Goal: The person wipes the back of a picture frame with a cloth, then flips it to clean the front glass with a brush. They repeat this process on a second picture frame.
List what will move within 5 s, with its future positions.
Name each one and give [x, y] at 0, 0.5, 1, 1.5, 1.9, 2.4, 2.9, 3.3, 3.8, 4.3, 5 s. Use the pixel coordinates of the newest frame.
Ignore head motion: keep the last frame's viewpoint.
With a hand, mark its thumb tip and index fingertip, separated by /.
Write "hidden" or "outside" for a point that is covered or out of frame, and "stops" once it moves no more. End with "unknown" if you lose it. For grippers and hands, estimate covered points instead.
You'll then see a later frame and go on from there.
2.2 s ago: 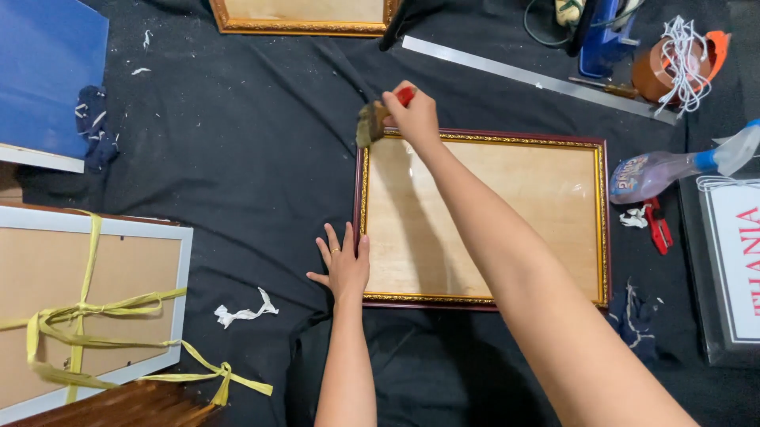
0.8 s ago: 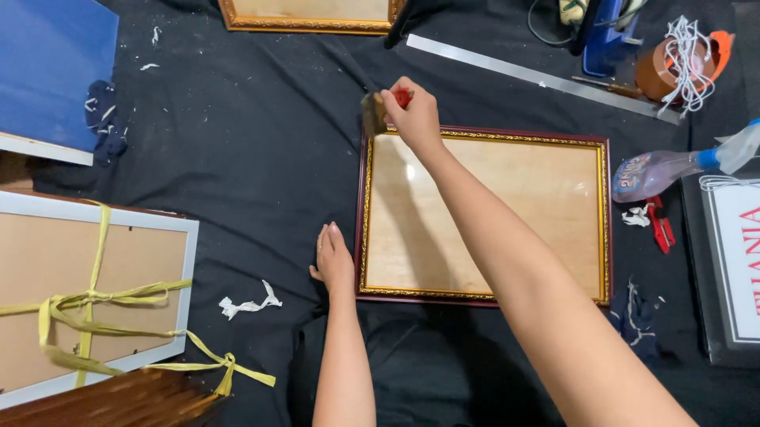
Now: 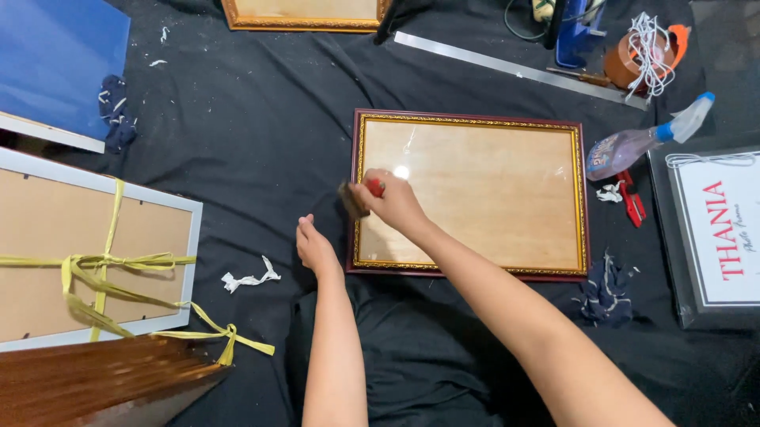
paintbrush with red-tipped handle: [361, 196] [354, 243] [496, 274] [502, 273] [602, 274] [611, 210] [594, 134] [598, 194] [626, 266] [590, 142] [599, 222]
left hand: [299, 220]/[311, 216] [299, 225]/[313, 222] [315, 222]/[326, 222] [346, 229]/[340, 230] [373, 233]/[343, 227] [409, 244]/[349, 224] [406, 275]/[348, 224] stops
right hand: [355, 192]/[363, 196] [346, 242]/[354, 241] [486, 265]/[493, 266] [507, 266]/[511, 267] [614, 265]/[618, 267] [617, 200]/[620, 203] [591, 128]/[596, 128] [595, 194]/[600, 187] [622, 257]/[620, 258] [591, 132]/[596, 133] [598, 221]/[599, 219]

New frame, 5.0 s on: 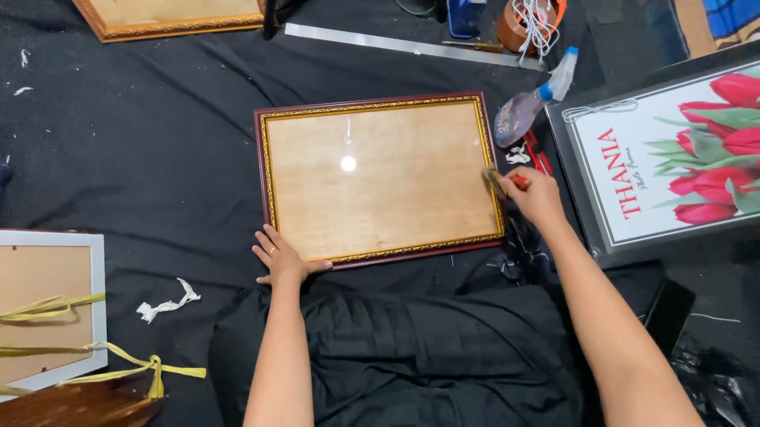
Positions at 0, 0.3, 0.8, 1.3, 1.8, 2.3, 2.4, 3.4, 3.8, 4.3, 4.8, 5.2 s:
paintbrush with red-tipped handle: [503, 183] [530, 243] [439, 222] [285, 252] [298, 238] [307, 246] [302, 231] [399, 115] [323, 124] [422, 112] [477, 102] [494, 167]
left hand: [331, 267]/[265, 227] [325, 264]/[265, 227] [273, 237]/[263, 239] [244, 239]/[249, 240] [258, 231]/[261, 233] [266, 227]/[271, 225] [269, 226]/[272, 224] [283, 225]/[269, 226] [284, 225]/[268, 226] [279, 224]/[269, 226] stops
right hand: [502, 182]/[504, 180] [525, 238]/[526, 231] [423, 221]/[428, 207] [269, 247]/[275, 235] [297, 206]/[302, 209] [306, 215]/[310, 215] [300, 204]/[304, 206] [407, 111]/[419, 106] [324, 124]/[336, 118] [429, 111]/[438, 105] [477, 103]/[477, 97] [490, 153]/[491, 149]

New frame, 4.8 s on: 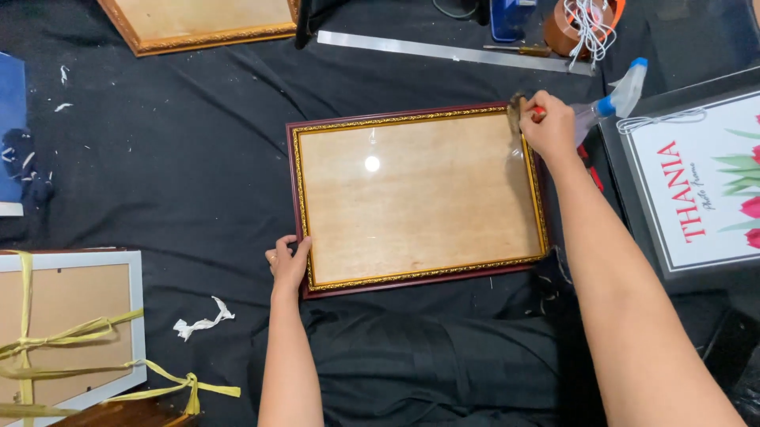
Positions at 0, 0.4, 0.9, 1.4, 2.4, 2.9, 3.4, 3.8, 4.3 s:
paintbrush with red-tipped handle: [524, 114] [540, 184] [548, 250] [408, 263] [490, 210] [338, 259] [434, 206] [504, 168] [367, 210]
left hand: [310, 240]/[297, 241] [311, 239]/[298, 240] [309, 240]/[298, 242] [286, 252]/[281, 253] [312, 247]/[296, 245] [316, 250]/[291, 244] [325, 243]/[288, 237] stops
right hand: [524, 115]/[524, 109] [537, 169]/[537, 164] [554, 244]/[552, 241] [407, 267]/[408, 261] [482, 216]/[484, 211] [345, 260]/[347, 255] [420, 226]/[422, 221] [490, 178]/[493, 175] [374, 217]/[375, 213]

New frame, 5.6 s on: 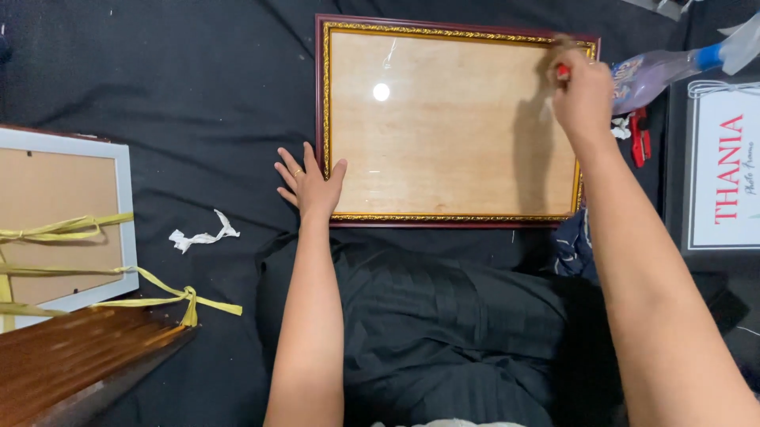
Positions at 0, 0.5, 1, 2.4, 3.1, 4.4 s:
paintbrush with red-tipped handle: [563, 59] [373, 64] [540, 67] [374, 168] [520, 185] [339, 183]
left hand: [342, 161]/[306, 145] [338, 159]/[312, 146] [335, 152]/[312, 144] [287, 149]/[306, 150] stops
right hand: [563, 83]/[550, 74] [374, 80]/[367, 70] [533, 72]/[532, 65] [377, 195]/[374, 186] [523, 190]/[523, 184] [341, 191]/[343, 184]

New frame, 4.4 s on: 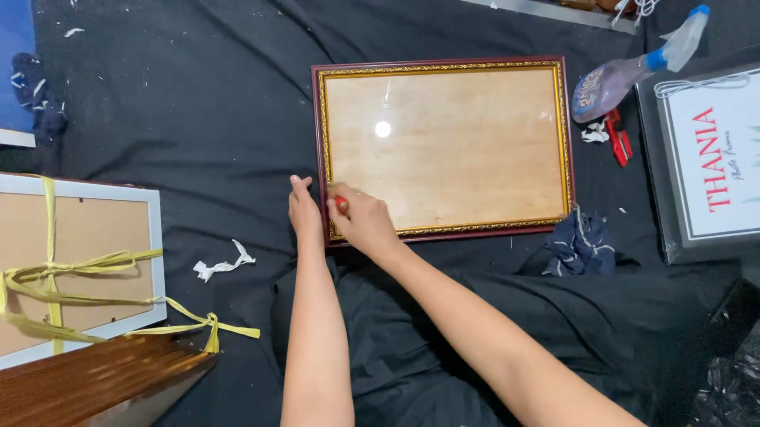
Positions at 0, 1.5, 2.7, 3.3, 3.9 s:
paintbrush with red-tipped handle: [338, 198] [347, 133] [457, 91] [341, 102] [373, 214]
left hand: [291, 177]/[312, 179] [318, 180]/[302, 170] [326, 174]/[310, 164] [318, 171]/[308, 163] [312, 173]/[308, 162]
right hand: [341, 205]/[342, 198] [343, 138]/[344, 134] [438, 107]/[441, 96] [342, 122]/[335, 114] [372, 206]/[371, 209]

